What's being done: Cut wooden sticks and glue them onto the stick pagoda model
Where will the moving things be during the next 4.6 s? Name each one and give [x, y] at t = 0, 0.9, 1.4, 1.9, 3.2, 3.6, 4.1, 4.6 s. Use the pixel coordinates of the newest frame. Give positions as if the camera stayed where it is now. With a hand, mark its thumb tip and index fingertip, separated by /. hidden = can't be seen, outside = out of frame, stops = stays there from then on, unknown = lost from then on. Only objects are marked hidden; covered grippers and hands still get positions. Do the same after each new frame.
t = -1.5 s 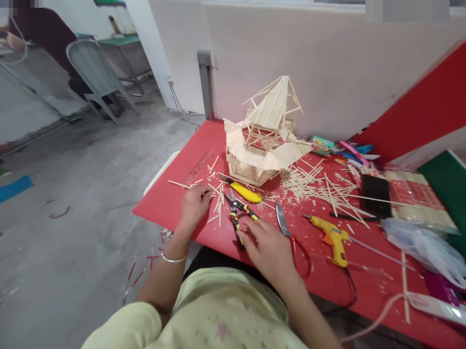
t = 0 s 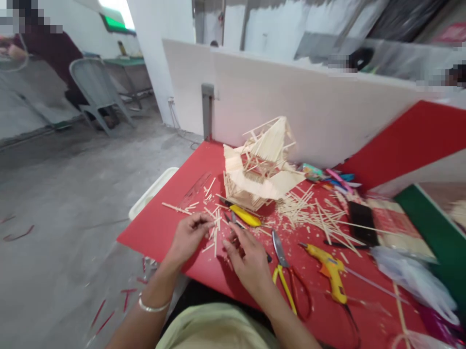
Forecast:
yellow-handled scissors: [282, 266] [282, 266] [282, 266] [285, 272] [283, 267] [291, 265] [275, 260] [272, 259]
short wooden stick: [213, 224] [284, 179] [279, 210] [272, 220] [267, 235] [262, 227] [255, 226] [256, 228]
left hand: [214, 224]/[214, 225] [285, 183]/[281, 182] [280, 212]/[277, 217] [273, 222]/[271, 220] [265, 235]/[268, 237] [261, 228]/[263, 227] [254, 220]/[251, 221] [262, 232]/[262, 232]
right hand: [230, 242]/[228, 226] [292, 175]/[282, 176] [297, 246]/[291, 234] [300, 294]/[299, 264] [273, 268]/[274, 251] [282, 262]/[285, 244] [271, 261]/[275, 242] [267, 260]/[272, 240]

